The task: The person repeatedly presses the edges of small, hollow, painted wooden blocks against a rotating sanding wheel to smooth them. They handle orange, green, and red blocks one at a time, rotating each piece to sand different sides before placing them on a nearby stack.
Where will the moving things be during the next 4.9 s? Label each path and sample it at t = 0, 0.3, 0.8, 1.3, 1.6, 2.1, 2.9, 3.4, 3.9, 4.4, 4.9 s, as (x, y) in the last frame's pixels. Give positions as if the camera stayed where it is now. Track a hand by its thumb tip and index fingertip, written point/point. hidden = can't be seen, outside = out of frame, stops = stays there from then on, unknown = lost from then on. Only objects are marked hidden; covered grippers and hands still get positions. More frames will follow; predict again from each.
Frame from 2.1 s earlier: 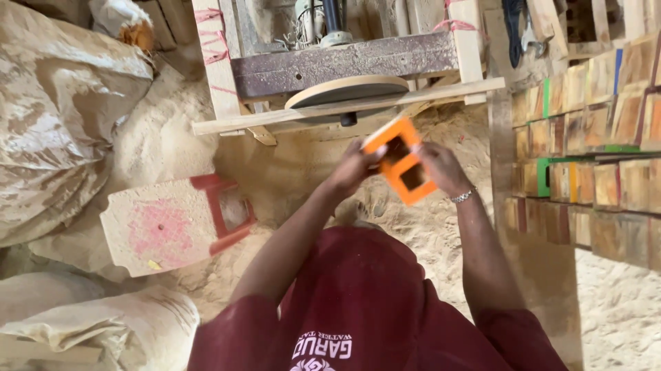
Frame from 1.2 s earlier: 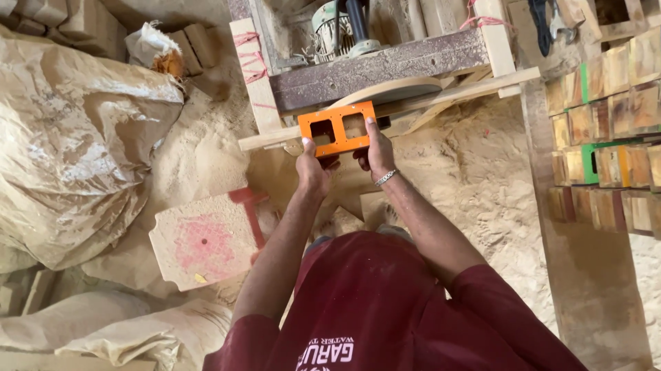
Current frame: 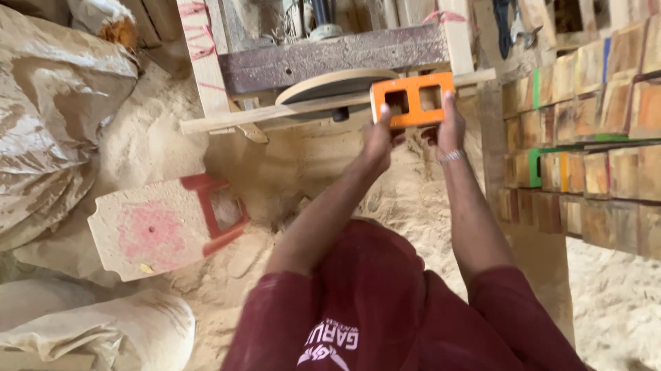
orange-faced hollow wooden block: (413, 100) (391, 169) (338, 155) (342, 145) (370, 137) (388, 124) (357, 158) (350, 129) (345, 142) (342, 141) (331, 194)
left hand: (386, 111)/(390, 119) (365, 179)/(345, 148) (327, 149)/(334, 149) (330, 136)/(337, 151) (357, 131)/(361, 141) (376, 118)/(378, 129) (323, 160)/(328, 152) (315, 132)/(330, 126) (314, 121)/(330, 125) (316, 115)/(330, 120) (324, 179)/(325, 160)
right hand: (447, 95)/(430, 110) (408, 167)/(418, 145) (354, 144)/(339, 145) (357, 127)/(351, 147) (387, 123)/(375, 134) (406, 111)/(394, 120) (392, 152)/(381, 147) (379, 119)/(371, 125) (376, 146)/(357, 155) (376, 146)/(354, 151) (348, 186)/(353, 168)

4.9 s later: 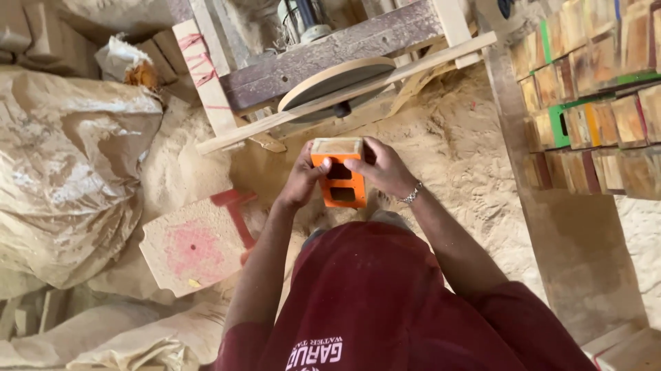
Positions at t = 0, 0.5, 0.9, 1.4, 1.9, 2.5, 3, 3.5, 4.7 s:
orange-faced hollow wooden block: (340, 174) (336, 130) (333, 123) (329, 123) (314, 142) (345, 122) (344, 126) (346, 113) (335, 125)
left hand: (329, 160)/(329, 143) (314, 146)/(329, 138) (307, 133)/(321, 130) (309, 139)/(323, 135) (300, 139)/(303, 138) (314, 128)/(327, 125) (311, 117)/(330, 115) (314, 116)/(327, 113) (314, 144)/(329, 137)
right hand: (355, 163)/(358, 146) (353, 100)/(353, 112) (352, 95)/(363, 113) (345, 93)/(354, 111) (350, 136)/(348, 140) (366, 102)/(363, 106) (367, 114)/(364, 124) (366, 100)/(374, 115) (349, 94)/(350, 106)

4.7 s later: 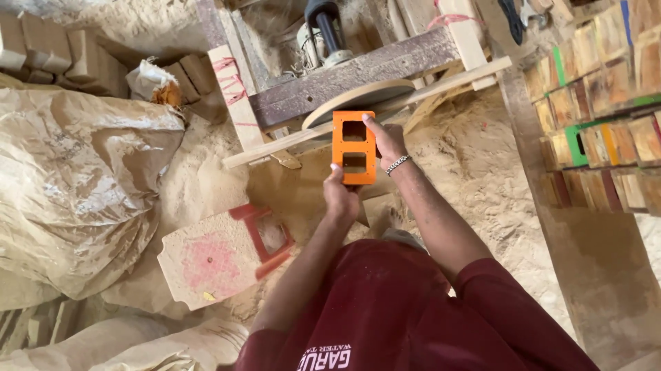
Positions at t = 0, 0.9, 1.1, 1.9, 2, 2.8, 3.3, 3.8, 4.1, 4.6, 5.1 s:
orange-faced hollow wooden block: (354, 147) (351, 149) (350, 150) (518, 241) (541, 267) outside outside outside outside hidden hidden
green-faced hollow wooden block: hidden hidden hidden hidden hidden hidden hidden hidden outside (429, 226) (361, 176)
left hand: (333, 166)/(348, 158) (327, 161)/(341, 158) (324, 157)/(338, 155) (466, 268)/(493, 253) (495, 278)/(516, 252) (455, 273)/(453, 258) (391, 256)/(383, 247) (423, 267)/(418, 255) (503, 320)/(510, 277) (415, 249)/(404, 223) (337, 189)/(344, 193)
right hand: (367, 117)/(368, 129) (364, 118)/(366, 130) (366, 116)/(373, 134) (534, 239)/(508, 212) (542, 271)/(520, 246) outside outside outside (601, 325)/(641, 336) (473, 241)/(481, 220) (393, 171)/(384, 183)

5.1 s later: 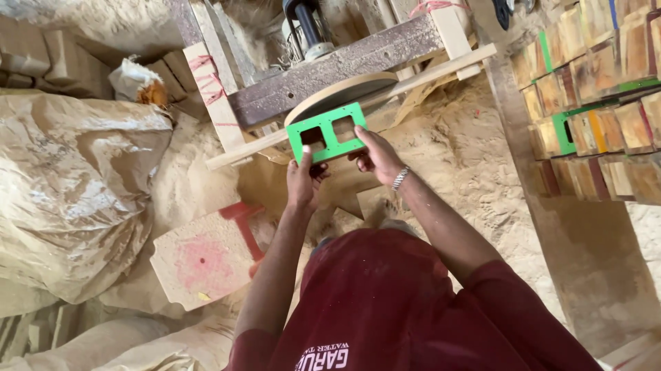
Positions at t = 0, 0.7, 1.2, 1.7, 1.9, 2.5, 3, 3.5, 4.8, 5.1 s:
green-faced hollow wooden block: (328, 134) (338, 120) (378, 105) (411, 115) (391, 147) (335, 159) (336, 143) (349, 135) (317, 157) (298, 134)
left hand: (305, 148)/(314, 153) (308, 130)/(321, 140) (352, 116)/(358, 129) (386, 140)/(374, 129) (378, 178)/(362, 154) (325, 163)/(327, 157) (319, 141)/(332, 149) (333, 134)/(342, 141) (293, 173)/(298, 167) (274, 153)/(284, 146)
right hand: (359, 126)/(352, 141) (367, 105)/(369, 131) (410, 90)/(403, 98) (441, 102)/(428, 98) (432, 147)/(426, 114) (352, 143)/(347, 141) (346, 125)/(340, 144) (362, 118)/(360, 143) (349, 134)/(342, 141) (326, 120)/(324, 142)

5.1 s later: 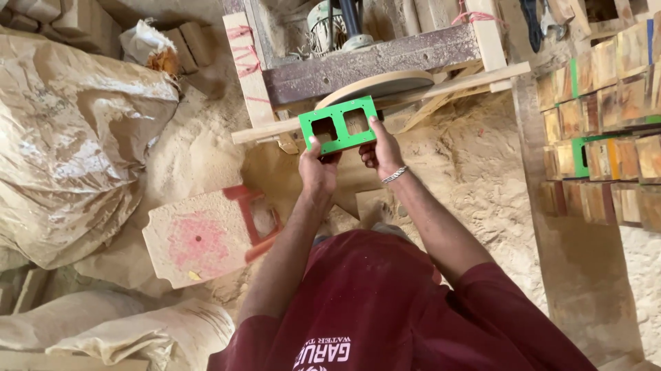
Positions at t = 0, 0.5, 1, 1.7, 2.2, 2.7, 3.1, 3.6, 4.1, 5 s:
green-faced hollow wooden block: (340, 126) (350, 127) (394, 116) (431, 98) (399, 171) (371, 137) (371, 135) (390, 136) (412, 121) (368, 122)
left hand: (311, 139)/(321, 134) (320, 139)/(334, 135) (366, 124)/(374, 127) (407, 114)/(412, 117) (390, 172)/(386, 152) (356, 131)/(368, 138) (360, 134)/(361, 141) (376, 131)/(376, 138) (399, 116)/(397, 126) (333, 129)/(344, 119)
right hand: (373, 118)/(363, 139) (386, 117)/(379, 142) (430, 106)/(415, 126) (467, 92)/(448, 107) (410, 165)/(422, 146) (388, 125)/(377, 132) (389, 122)/(377, 137) (407, 121)/(399, 131) (428, 107)/(419, 114) (401, 110)/(387, 116)

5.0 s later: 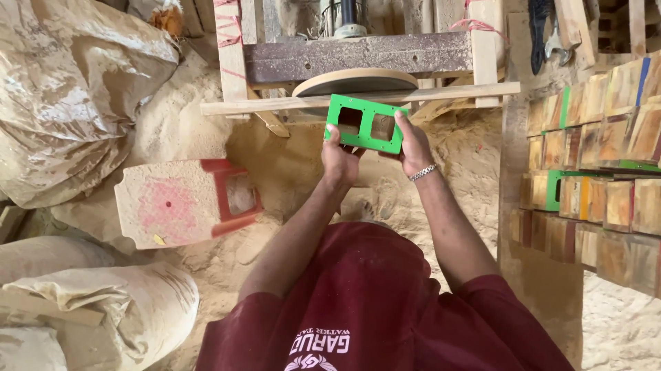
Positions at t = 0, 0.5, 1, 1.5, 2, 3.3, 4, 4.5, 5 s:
green-faced hollow wooden block: (366, 124) (361, 130) (373, 122) (354, 139) (348, 164) (350, 135) (346, 173) (365, 131) (366, 132)
left hand: (329, 126)/(343, 117) (327, 116)/(343, 117) (337, 121)/(352, 122) (334, 111)/(346, 117) (332, 162)/(338, 159) (324, 138)/(334, 141) (330, 163)/(332, 160) (332, 128)/(345, 129) (333, 117)/(350, 117)
right hand: (399, 115)/(386, 120) (394, 126)/(381, 137) (401, 111)/(401, 122) (376, 154)/(364, 160) (375, 145)/(371, 147) (375, 108)/(380, 133) (377, 165)/(374, 166) (384, 120)/(382, 120) (385, 121)/(384, 126)

